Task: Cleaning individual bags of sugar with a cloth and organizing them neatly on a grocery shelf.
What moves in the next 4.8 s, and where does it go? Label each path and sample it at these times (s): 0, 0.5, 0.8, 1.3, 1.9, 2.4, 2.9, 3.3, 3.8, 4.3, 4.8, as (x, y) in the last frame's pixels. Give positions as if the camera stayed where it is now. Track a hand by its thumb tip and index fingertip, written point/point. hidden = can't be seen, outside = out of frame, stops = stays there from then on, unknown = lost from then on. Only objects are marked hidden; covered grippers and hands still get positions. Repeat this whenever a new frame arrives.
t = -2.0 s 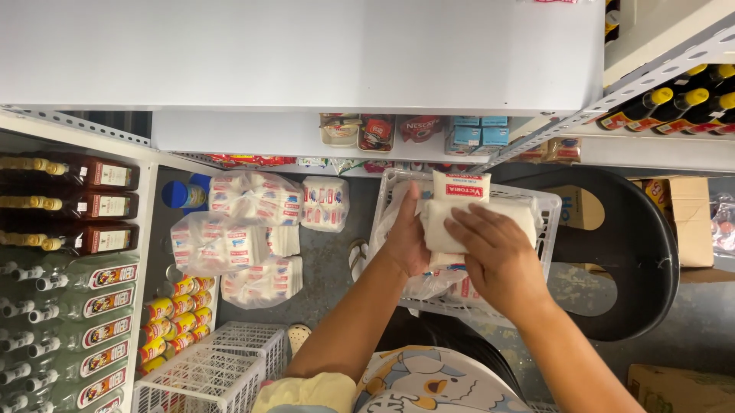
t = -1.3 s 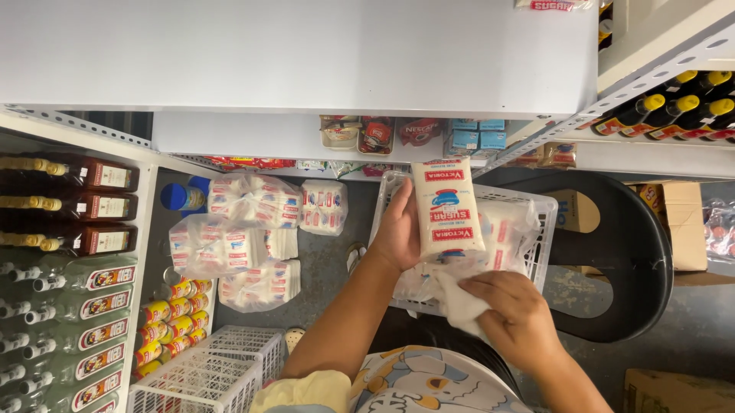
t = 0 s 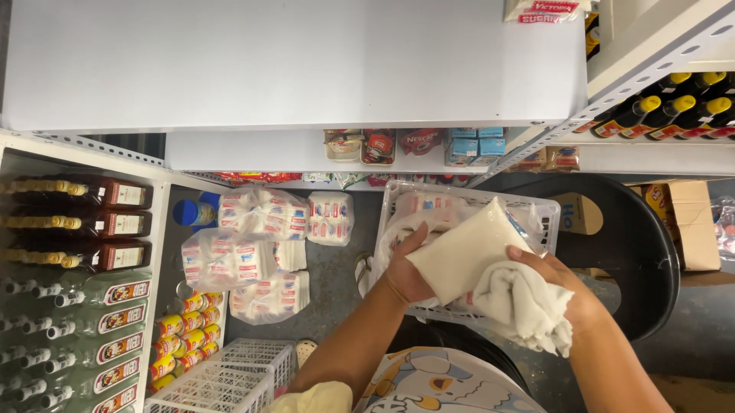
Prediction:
Victoria sugar bag: (467, 250) (455, 235) (464, 233) (466, 216) (462, 218) (438, 219) (435, 215) (461, 198) (470, 116) (456, 48) (449, 24)
white cleaning cloth: (524, 304) (544, 266) (532, 181) (472, 219) (444, 277) (490, 269) (485, 265) (486, 281) stops
left hand: (421, 222)/(472, 235) (413, 218)/(459, 213) (426, 215)/(475, 211) (428, 215)/(463, 203) (417, 209)/(466, 207) (397, 206)/(432, 192) (397, 206)/(427, 188) (445, 204)/(446, 174) (459, 151)/(440, 87) (457, 99)/(439, 27) (447, 67)/(436, 2)
right hand: (516, 247)/(493, 268) (574, 245)/(541, 234) (535, 208)/(554, 185) (457, 247)/(457, 209) (453, 281)/(455, 252) (498, 255)/(490, 251) (502, 248)/(507, 234) (473, 210)/(471, 187) (501, 121)/(493, 93) (484, 46)/(482, 32) (456, 68)/(476, 9)

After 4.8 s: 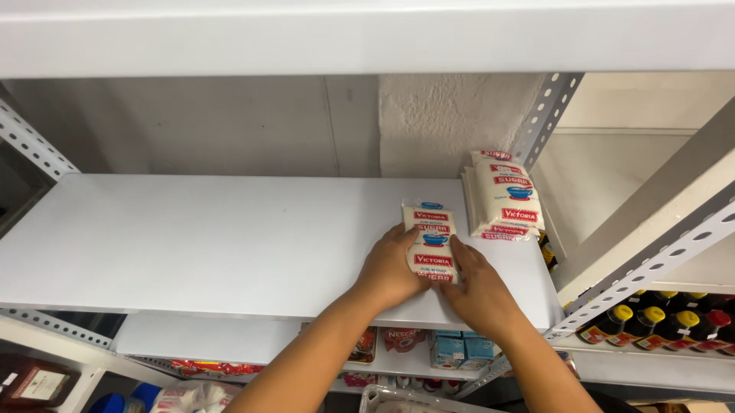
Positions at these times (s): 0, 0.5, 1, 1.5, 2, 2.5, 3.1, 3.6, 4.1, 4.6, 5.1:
Victoria sugar bag: (431, 242) (436, 214) (440, 208) (439, 209) (441, 206) (441, 236) stops
left hand: (430, 284)/(417, 227) (439, 254)/(424, 206) (443, 241)/(426, 201) (444, 247)/(425, 199) (446, 271)/(437, 220) (452, 348)/(455, 293) outside outside outside outside outside
right hand: (440, 285)/(454, 234) (449, 254)/(452, 227) (457, 253)/(455, 220) (454, 256)/(456, 223) (457, 272)/(450, 235) (470, 353)/(457, 307) outside outside outside outside outside/(488, 405)

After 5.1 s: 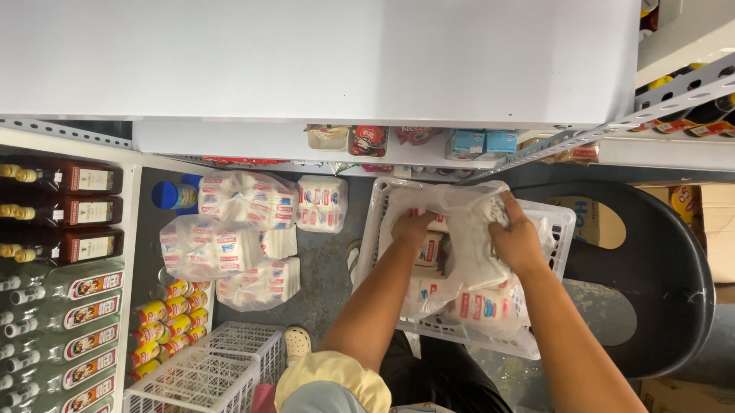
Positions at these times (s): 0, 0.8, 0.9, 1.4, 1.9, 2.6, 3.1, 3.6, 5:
white cleaning cloth: (478, 239) (449, 304) (442, 308) (512, 326) (520, 320) (540, 299) (473, 289) (437, 342) (489, 367)
Victoria sugar bag: (430, 243) (421, 255) (419, 254) (423, 268) (436, 319) (447, 300) (445, 299) (438, 262) (440, 271)
translucent plastic sugar wrapper: (450, 241) (399, 250) stops
left hand: (435, 212)/(420, 210) (430, 263)/(423, 255) (428, 261)/(420, 254) (423, 295)/(410, 261) (419, 356)/(416, 304) (407, 264)/(456, 271) (397, 250)/(450, 253) (388, 238)/(436, 241) (405, 263)/(447, 261)
right hand: (493, 226)/(505, 193) (442, 292)/(460, 252) (424, 311)/(459, 252) (531, 297)/(478, 259) (545, 289)/(506, 258) (557, 275)/(532, 238) (457, 293)/(442, 243) (424, 362)/(402, 310) (477, 317)/(459, 302)

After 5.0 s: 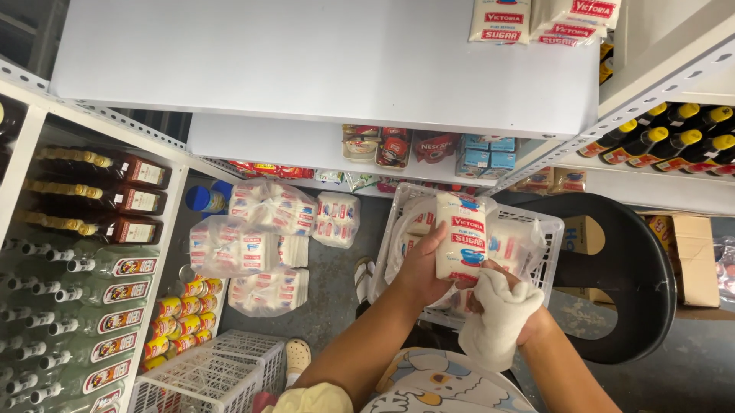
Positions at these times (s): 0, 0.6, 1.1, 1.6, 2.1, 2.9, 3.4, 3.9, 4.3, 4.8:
white cleaning cloth: (498, 319) (484, 308) (465, 306) (570, 211) (490, 197) (410, 268) (516, 270) (494, 284) stops
Victoria sugar bag: (462, 239) (478, 237) (468, 230) (468, 242) (462, 237) (458, 227) (444, 221) (438, 223) (457, 230) (492, 220)
left hand: (440, 223)/(470, 225) (440, 227)/(445, 202) (433, 219)/(475, 222) (426, 217)/(485, 215) (435, 215)/(471, 208) (423, 210)/(468, 202) (413, 203)/(449, 192) (409, 205)/(442, 195) (436, 214)/(463, 195) (481, 217)/(471, 182)
right hand: (488, 282)/(473, 272) (480, 267)/(480, 264) (447, 258)/(456, 241) (612, 195)/(571, 182) (486, 216)/(482, 186) (433, 292)/(419, 256) (534, 258)/(517, 244) (502, 275)/(515, 264) (495, 238)/(480, 229) (505, 212)/(489, 202)

